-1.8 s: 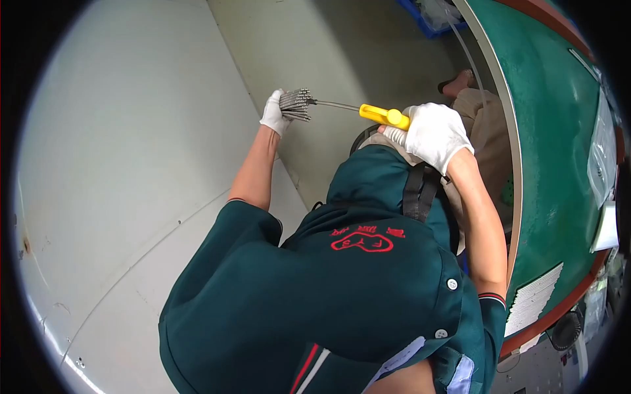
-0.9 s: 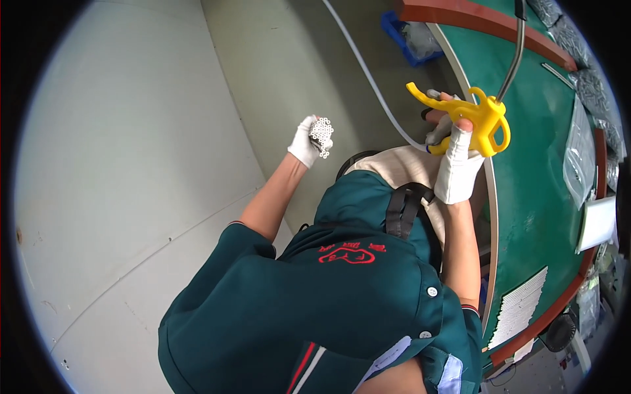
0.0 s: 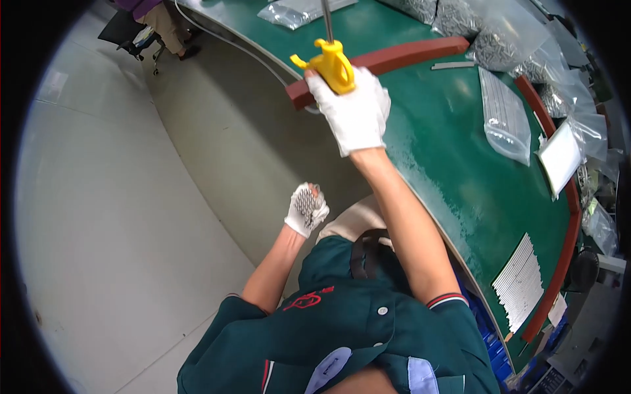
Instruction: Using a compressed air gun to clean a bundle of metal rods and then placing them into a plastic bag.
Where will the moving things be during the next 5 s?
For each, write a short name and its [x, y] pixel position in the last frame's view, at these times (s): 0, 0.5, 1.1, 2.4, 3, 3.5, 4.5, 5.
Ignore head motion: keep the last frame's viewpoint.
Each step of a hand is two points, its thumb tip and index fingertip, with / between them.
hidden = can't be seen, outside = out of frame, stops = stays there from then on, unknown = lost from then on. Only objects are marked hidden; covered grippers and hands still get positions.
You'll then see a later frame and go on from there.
yellow air blow gun: [333, 67] [332, 65] [407, 234] [431, 226] [349, 58] [328, 57] [314, 100] [314, 100]
bundle of metal rods: [306, 204] [310, 190] [249, 217] [276, 205] [282, 219] [289, 211] [296, 215] [308, 220]
left hand: [306, 183]/[310, 195] [307, 177]/[303, 188] [254, 201]/[259, 210] [268, 194]/[276, 205] [277, 205]/[285, 214] [281, 198]/[286, 209] [288, 202]/[302, 195] [301, 208]/[303, 209]
right hand: [307, 78]/[331, 79] [307, 76]/[330, 67] [413, 233]/[412, 209] [431, 234]/[421, 220] [319, 64]/[341, 59] [296, 79]/[331, 57] [280, 238]/[289, 185] [290, 230]/[292, 210]

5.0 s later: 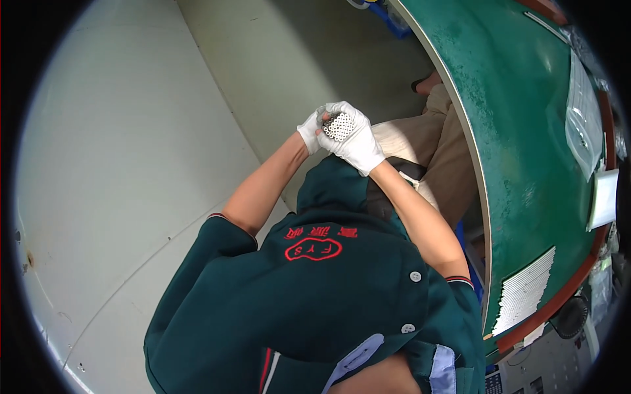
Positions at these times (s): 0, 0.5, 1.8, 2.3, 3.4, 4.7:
bundle of metal rods: [338, 126] [341, 124] [421, 184] [570, 144] [567, 137] [571, 137]
left hand: [333, 111]/[334, 112] [335, 112]/[344, 110] [460, 149]/[460, 135] [566, 207]/[603, 121] [538, 164]/[558, 143] [547, 159]/[559, 148]
right hand: [315, 135]/[322, 113] [314, 132]/[323, 112] [371, 169]/[372, 146] [518, 119]/[550, 103] [555, 126]/[561, 112] [566, 144]/[568, 114]

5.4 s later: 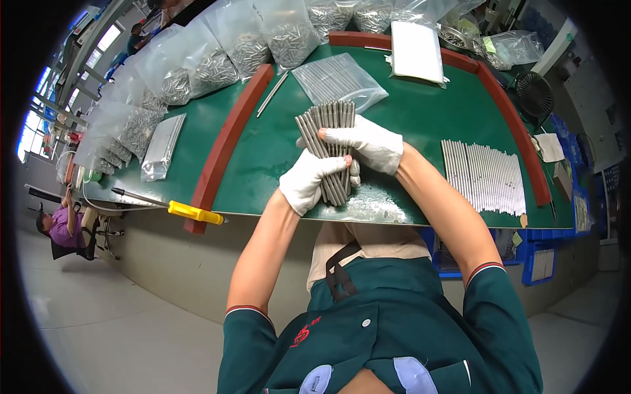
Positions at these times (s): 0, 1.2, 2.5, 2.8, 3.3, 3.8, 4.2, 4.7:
yellow air blow gun: [192, 212] [192, 212] [192, 212] [190, 205] [195, 218] [202, 220] [247, 294] [271, 287]
bundle of metal rods: [329, 151] [287, 281] [274, 303] [267, 300] [273, 309] [270, 306] [268, 306] [274, 329]
left hand: [349, 160]/[351, 153] [273, 279]/[286, 272] [265, 297]/[270, 296] [258, 299]/[262, 298] [264, 309]/[268, 305] [261, 305]/[264, 302] [257, 308]/[264, 311] [260, 329]/[265, 329]
right hand: [318, 132]/[306, 135] [271, 301]/[264, 286] [225, 234]/[219, 203] [204, 216]/[209, 199] [212, 227]/[214, 211] [207, 230]/[208, 215] [265, 288]/[241, 281] [289, 288]/[280, 272]

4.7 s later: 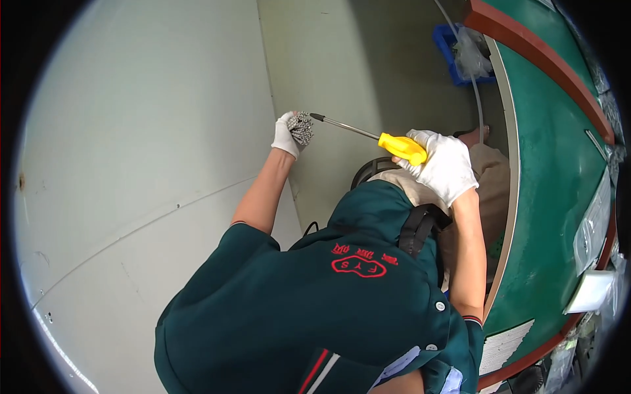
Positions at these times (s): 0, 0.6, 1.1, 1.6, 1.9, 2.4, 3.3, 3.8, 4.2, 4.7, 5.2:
left hand: [292, 110]/[295, 117] [298, 105]/[302, 110] [294, 104]/[299, 108] [294, 104]/[297, 108] [295, 104]/[298, 108] [299, 104]/[302, 108] stops
right hand: [393, 162]/[408, 140] [404, 157]/[425, 157] [402, 158]/[424, 155] [402, 159]/[425, 158] [401, 159]/[425, 159] [402, 160]/[426, 160] [400, 161]/[422, 159] stops

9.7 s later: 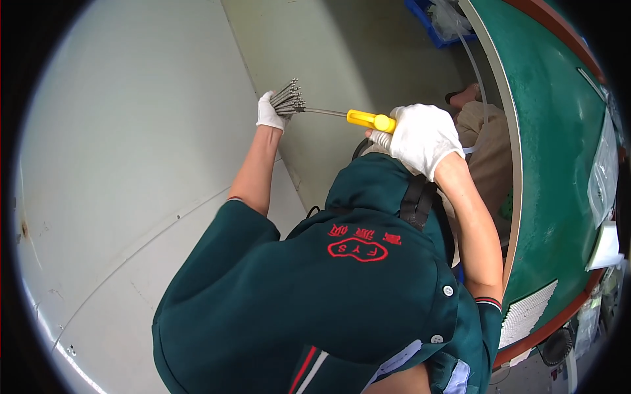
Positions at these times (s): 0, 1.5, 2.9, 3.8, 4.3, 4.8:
yellow air blow gun: hidden [373, 120] [374, 121] outside outside outside
bundle of metal rods: [287, 99] [287, 101] [286, 101] [335, 99] [339, 110] [340, 105]
left hand: [269, 90]/[281, 88] [272, 91]/[283, 89] [270, 90]/[281, 88] [325, 73]/[331, 84] [342, 77]/[339, 91] [346, 70]/[348, 83]

